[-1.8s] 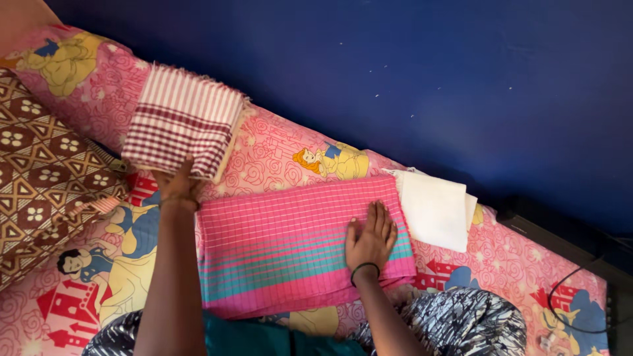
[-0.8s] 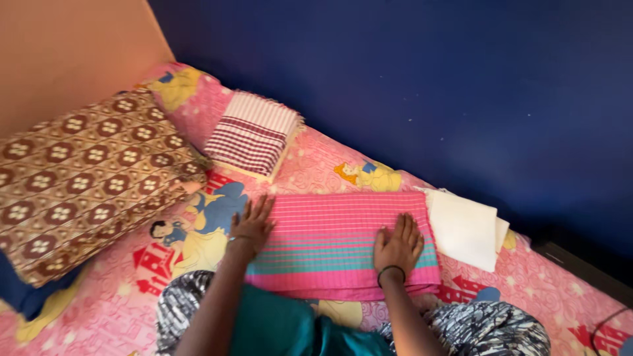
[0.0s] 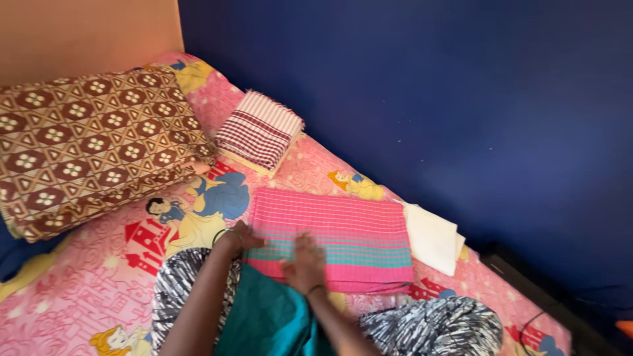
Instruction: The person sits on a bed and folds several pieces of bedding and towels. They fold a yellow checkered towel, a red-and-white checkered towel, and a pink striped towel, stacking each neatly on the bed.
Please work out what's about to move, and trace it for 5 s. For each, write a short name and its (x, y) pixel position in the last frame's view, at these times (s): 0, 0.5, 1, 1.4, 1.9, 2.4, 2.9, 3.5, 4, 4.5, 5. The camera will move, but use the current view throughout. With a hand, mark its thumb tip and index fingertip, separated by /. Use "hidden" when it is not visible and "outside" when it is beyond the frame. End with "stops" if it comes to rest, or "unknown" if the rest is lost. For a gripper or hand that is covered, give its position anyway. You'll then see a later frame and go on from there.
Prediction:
pink towel with teal stripes: (329, 240) (329, 240) (329, 242) (331, 241) (333, 244) (329, 244) (333, 229) (326, 227) stops
left hand: (267, 246)/(251, 232) (267, 240)/(252, 219) (267, 230)/(254, 233) (272, 225)/(252, 219) (271, 234)/(259, 207) (265, 230)/(253, 216) (263, 215)/(256, 197) (266, 224)/(252, 212) (256, 227)/(235, 211) stops
right hand: (283, 262)/(300, 234) (355, 265)/(362, 241) (408, 249)/(422, 263) (398, 246)/(402, 256) (396, 248)/(402, 239) (398, 239)/(403, 242) (403, 232)/(402, 223) (390, 240)/(389, 237) (393, 245)/(397, 244) (401, 240)/(405, 238) (395, 264)/(402, 262)

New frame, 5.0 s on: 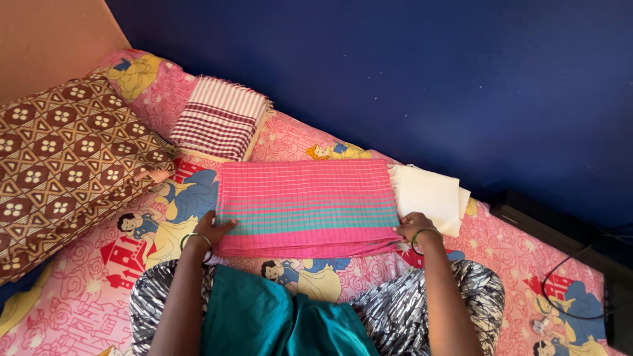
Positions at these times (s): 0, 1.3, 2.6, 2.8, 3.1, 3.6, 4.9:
left hand: (236, 222)/(218, 214) (212, 212)/(204, 219) (223, 214)/(229, 206) (223, 218)/(227, 212) (220, 218)/(225, 210) (231, 229)/(233, 225) (233, 235)/(214, 236)
right hand: (393, 229)/(401, 225) (394, 224)/(402, 231) (353, 241)/(360, 210) (361, 234)/(357, 214) (390, 208)/(394, 201) (387, 215)/(385, 208) (383, 229)/(392, 226)

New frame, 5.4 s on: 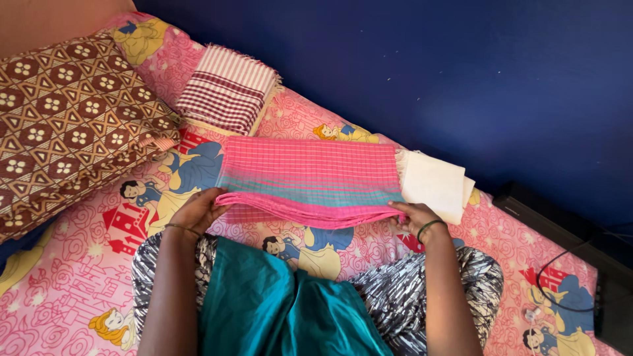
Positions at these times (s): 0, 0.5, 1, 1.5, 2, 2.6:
pink towel with teal stripes: (311, 183) (317, 143) (315, 187) (314, 176) stops
left hand: (218, 191)/(228, 192) (220, 105)/(225, 102) (238, 158)/(243, 156) (231, 167)/(237, 163) (237, 197)/(230, 197) (235, 203)/(223, 198)
right hand: (391, 204)/(395, 207) (431, 129)/(441, 117) (399, 163)/(400, 153) (400, 171)/(396, 167) (386, 198)/(388, 193) (382, 204)/(386, 198)

